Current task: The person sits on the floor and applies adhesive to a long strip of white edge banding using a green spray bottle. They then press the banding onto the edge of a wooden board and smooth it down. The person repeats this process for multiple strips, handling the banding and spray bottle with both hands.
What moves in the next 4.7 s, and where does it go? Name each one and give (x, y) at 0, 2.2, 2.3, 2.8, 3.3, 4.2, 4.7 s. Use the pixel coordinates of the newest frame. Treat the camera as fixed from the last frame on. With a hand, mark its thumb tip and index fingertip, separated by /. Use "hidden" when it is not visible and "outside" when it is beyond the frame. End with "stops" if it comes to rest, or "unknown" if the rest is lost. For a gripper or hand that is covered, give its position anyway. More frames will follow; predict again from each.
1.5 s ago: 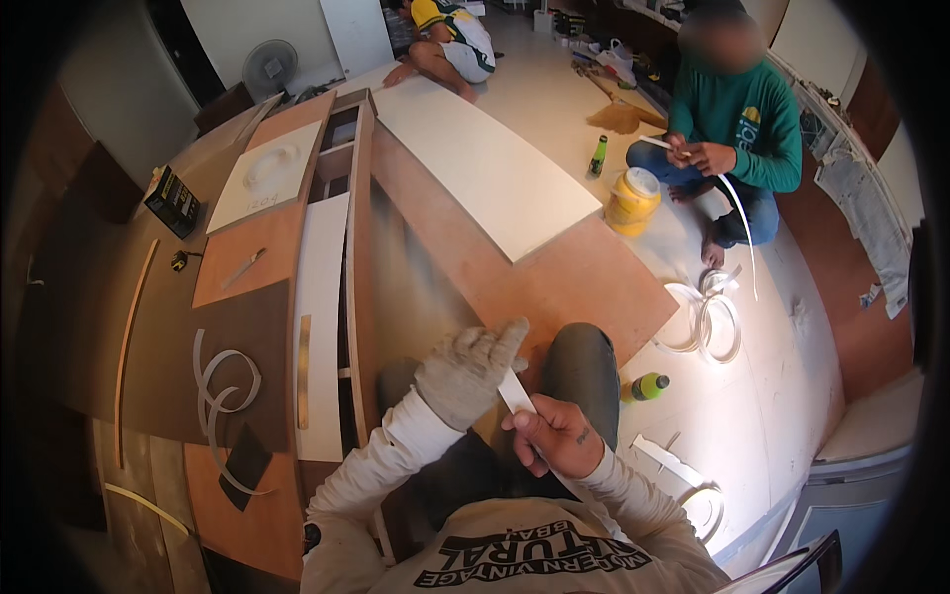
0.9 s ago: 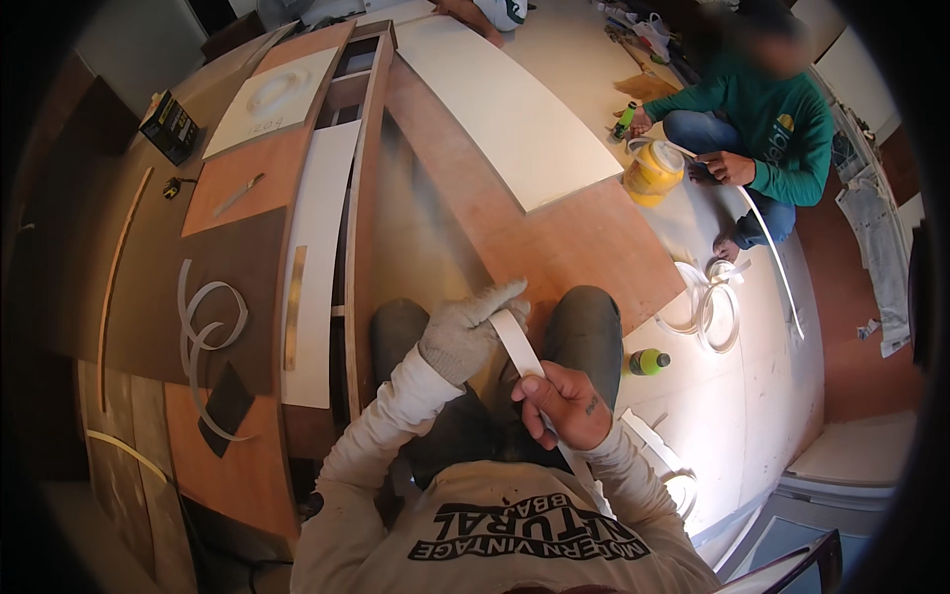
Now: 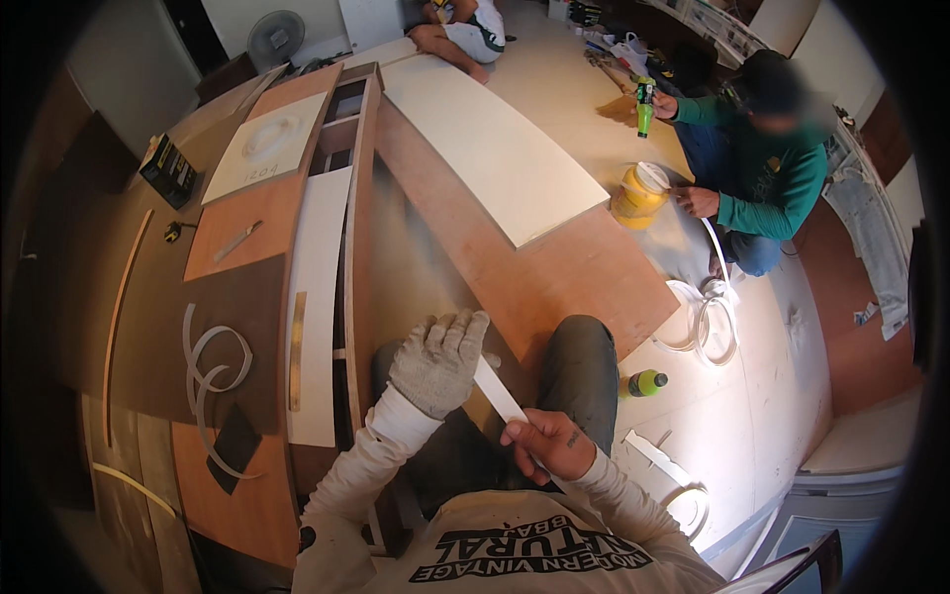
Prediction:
long white edge banding strip: (506, 404) (558, 479) (564, 482) (566, 488) (552, 470) stops
left hand: (486, 358)/(481, 316) (510, 387)/(517, 347) (510, 393)/(521, 352) (524, 397)/(531, 359) (510, 401)/(521, 360) (489, 373)/(504, 346) (497, 394)/(506, 371)
right hand: (514, 423)/(508, 445) (499, 410)/(503, 416) (499, 408)/(503, 413) (508, 399)/(503, 399) (502, 395)/(490, 395) (489, 391)/(486, 391) (486, 403)/(474, 363)

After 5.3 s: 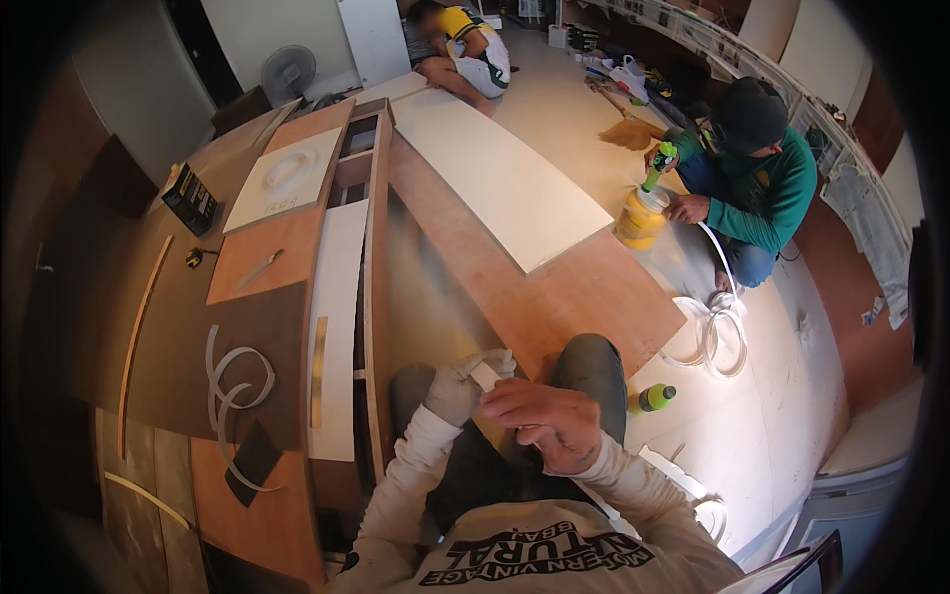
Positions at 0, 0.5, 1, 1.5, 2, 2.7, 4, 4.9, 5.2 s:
long white edge banding strip: (488, 379) (593, 397) (649, 401) (632, 377) (557, 336) (529, 313) (476, 298) (482, 298) (508, 269)
left hand: (487, 365)/(498, 352) (483, 336)/(489, 330) (460, 325)/(470, 325) (432, 327)/(437, 319) (373, 278)/(377, 274) (370, 359)/(366, 333) (375, 387)/(368, 396) (425, 350)/(427, 362) (524, 331)/(511, 328)
right hand: (514, 435)/(511, 420) (797, 516)/(769, 503) unknown

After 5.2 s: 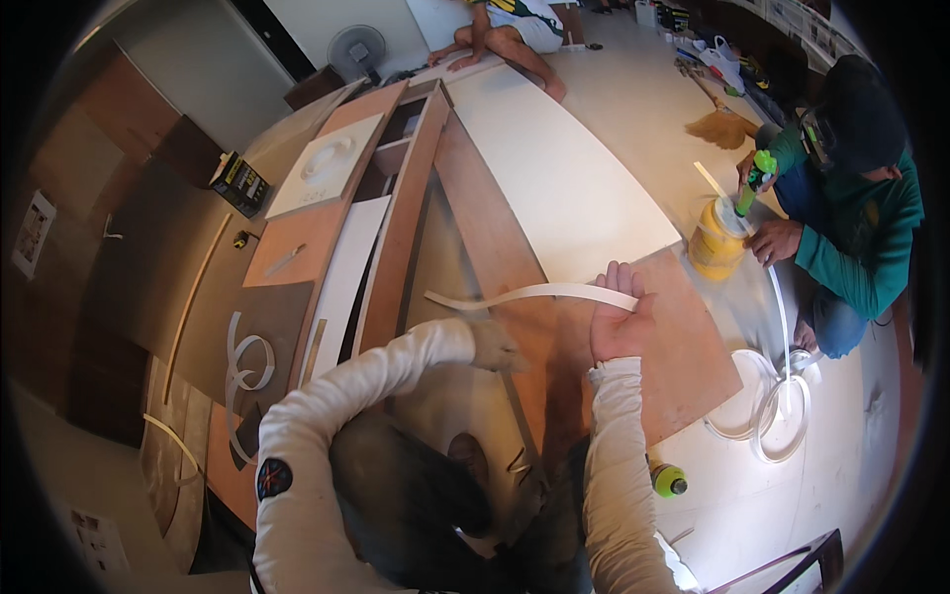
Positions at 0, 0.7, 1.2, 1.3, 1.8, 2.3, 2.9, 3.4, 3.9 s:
long white edge banding strip: (531, 291) (591, 229) (580, 237) (568, 231) (581, 210) (509, 327) (518, 353) (533, 365) (517, 368)
green plastic bottle with dark label: (667, 480) (667, 480) (667, 480) (667, 480) (667, 480) (667, 480) (676, 484) (719, 484) (720, 465)
left hand: (526, 373)/(520, 361) (632, 233)/(657, 241) (629, 224)/(647, 232) (628, 220)/(645, 231) (539, 156)/(552, 164) (501, 307)/(513, 301) (516, 344)/(527, 338) (540, 362)/(549, 354) (529, 368)/(539, 359)
right hand: (663, 293)/(635, 271) (722, 293)/(705, 285) (700, 275)/(702, 271) (701, 269)/(701, 262) (658, 320)/(656, 325) (632, 491)/(619, 485) (680, 484)/(667, 465) (737, 493)/(736, 476) (735, 468)/(740, 456)

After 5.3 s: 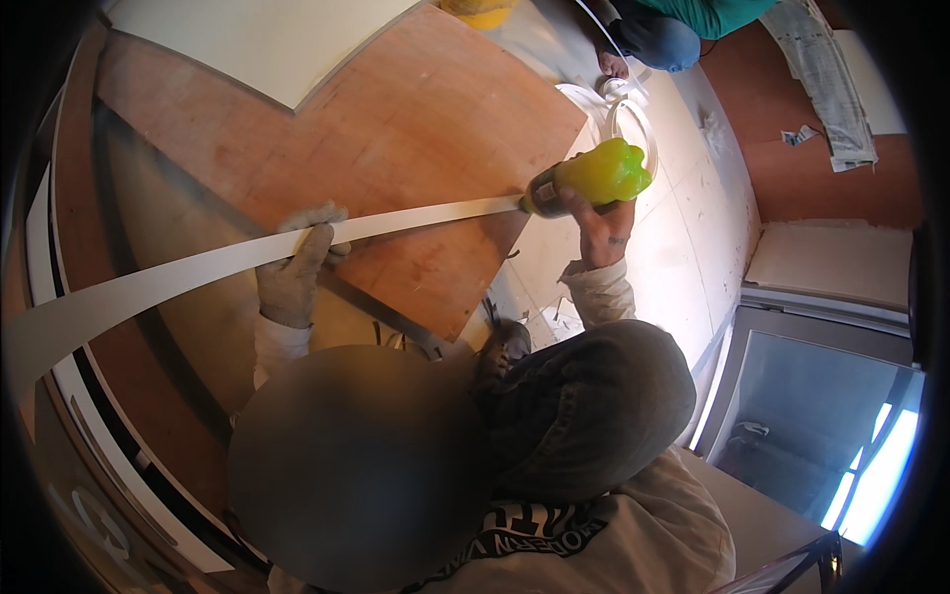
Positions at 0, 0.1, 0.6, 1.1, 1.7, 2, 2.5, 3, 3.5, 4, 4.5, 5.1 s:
long white edge banding strip: (304, 241) (305, 242) (316, 239) (314, 244) (346, 256) (349, 256) (380, 247) (382, 243) (412, 240) (427, 242) (397, 239) (463, 227)
green plastic bottle with dark label: (588, 180) (598, 176) (586, 162) (591, 179) (609, 160) (561, 170) (638, 167) (631, 184) (564, 185) (575, 167) (566, 172) (584, 173)
left hand: (323, 229)/(328, 209) (328, 230)/(333, 209) (331, 229)/(334, 209) (336, 231)/(342, 213) (371, 249)/(370, 230) (375, 250)/(376, 229) (371, 250)/(370, 228) (382, 245)/(381, 226) (396, 250)/(394, 232) (412, 254)/(408, 236) (346, 267)/(334, 241) (417, 267)/(411, 245)
right hand: (571, 187)/(603, 154) (583, 183)/(613, 151) (565, 173)/(600, 139) (565, 189)/(600, 154) (591, 160)/(626, 138) (537, 185)/(568, 149) (627, 166)/(662, 150) (628, 181)/(653, 167) (538, 194)/(571, 161) (537, 183)/(561, 153) (535, 186)/(560, 155) (559, 182)/(595, 147)

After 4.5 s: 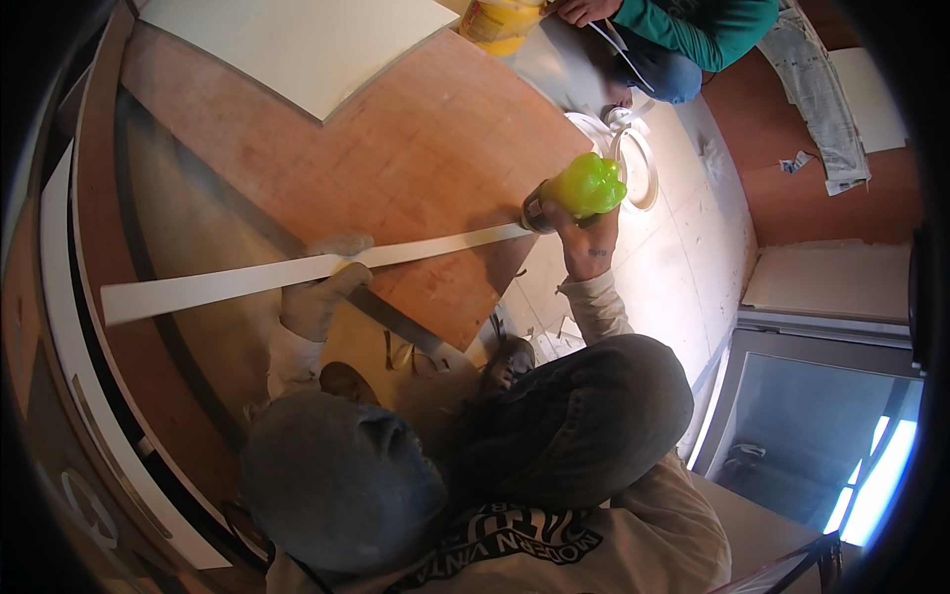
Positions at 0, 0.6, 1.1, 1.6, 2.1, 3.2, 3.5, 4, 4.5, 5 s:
long white edge banding strip: (416, 249) (477, 242) (470, 243) (504, 230) (472, 241) (512, 227) (484, 239) (484, 239) (500, 231) (508, 226)
green plastic bottle with dark label: (574, 193) (590, 195) (539, 210) (589, 191) (572, 194) (591, 184) (560, 201) (552, 197) (574, 191) (577, 185)
left hand: (366, 273)/(356, 247) (432, 277)/(427, 257) (425, 278)/(419, 255) (442, 272)/(438, 253) (386, 276)/(378, 253) (431, 282)/(428, 261) (432, 283)/(429, 264) (431, 285)/(427, 265) (405, 287)/(399, 266) (431, 287)/(430, 264)
right hand: (546, 205)/(569, 177) (567, 202)/(600, 171) (515, 227)/(544, 186) (565, 198)/(595, 171) (546, 206)/(573, 175) (571, 191)/(604, 160) (548, 210)/(582, 174) (539, 213)/(569, 175) (556, 199)/(586, 169) (557, 196)/(588, 163)

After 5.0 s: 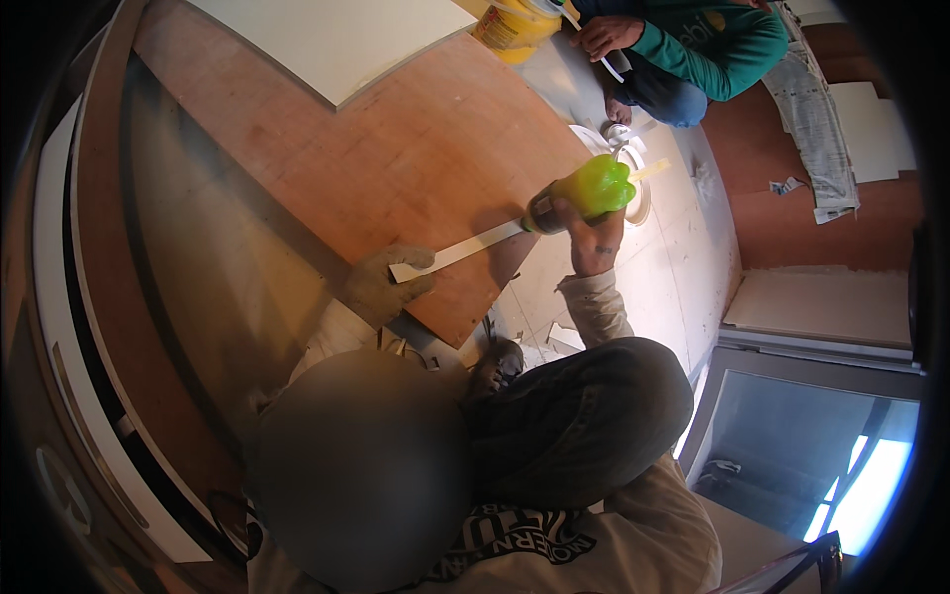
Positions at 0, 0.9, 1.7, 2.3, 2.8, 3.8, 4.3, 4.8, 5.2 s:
long white edge banding strip: (511, 229) (512, 225) (485, 237) (456, 249) (597, 201) (567, 216) (471, 254) (556, 225) (548, 232)
green plastic bottle with dark label: (580, 195) (583, 192) (559, 206) (517, 217) (529, 221) (495, 242) (537, 226) (663, 265) (576, 295)
left hand: (431, 283)/(431, 259) (404, 286)/(399, 265) (402, 295)/(396, 271) (393, 288)/(382, 263) (450, 272)/(445, 251) (411, 272)/(415, 255) (442, 276)/(437, 255) (433, 265)/(421, 247) (389, 248)/(378, 225)
right hand: (561, 203)/(592, 175) (562, 200)/(591, 174) (539, 218)/(568, 182) (490, 242)/(509, 207) (506, 239)/(530, 201) (470, 273)/(474, 225) (511, 248)/(534, 207) (680, 273)/(669, 258) (574, 291)/(565, 274)

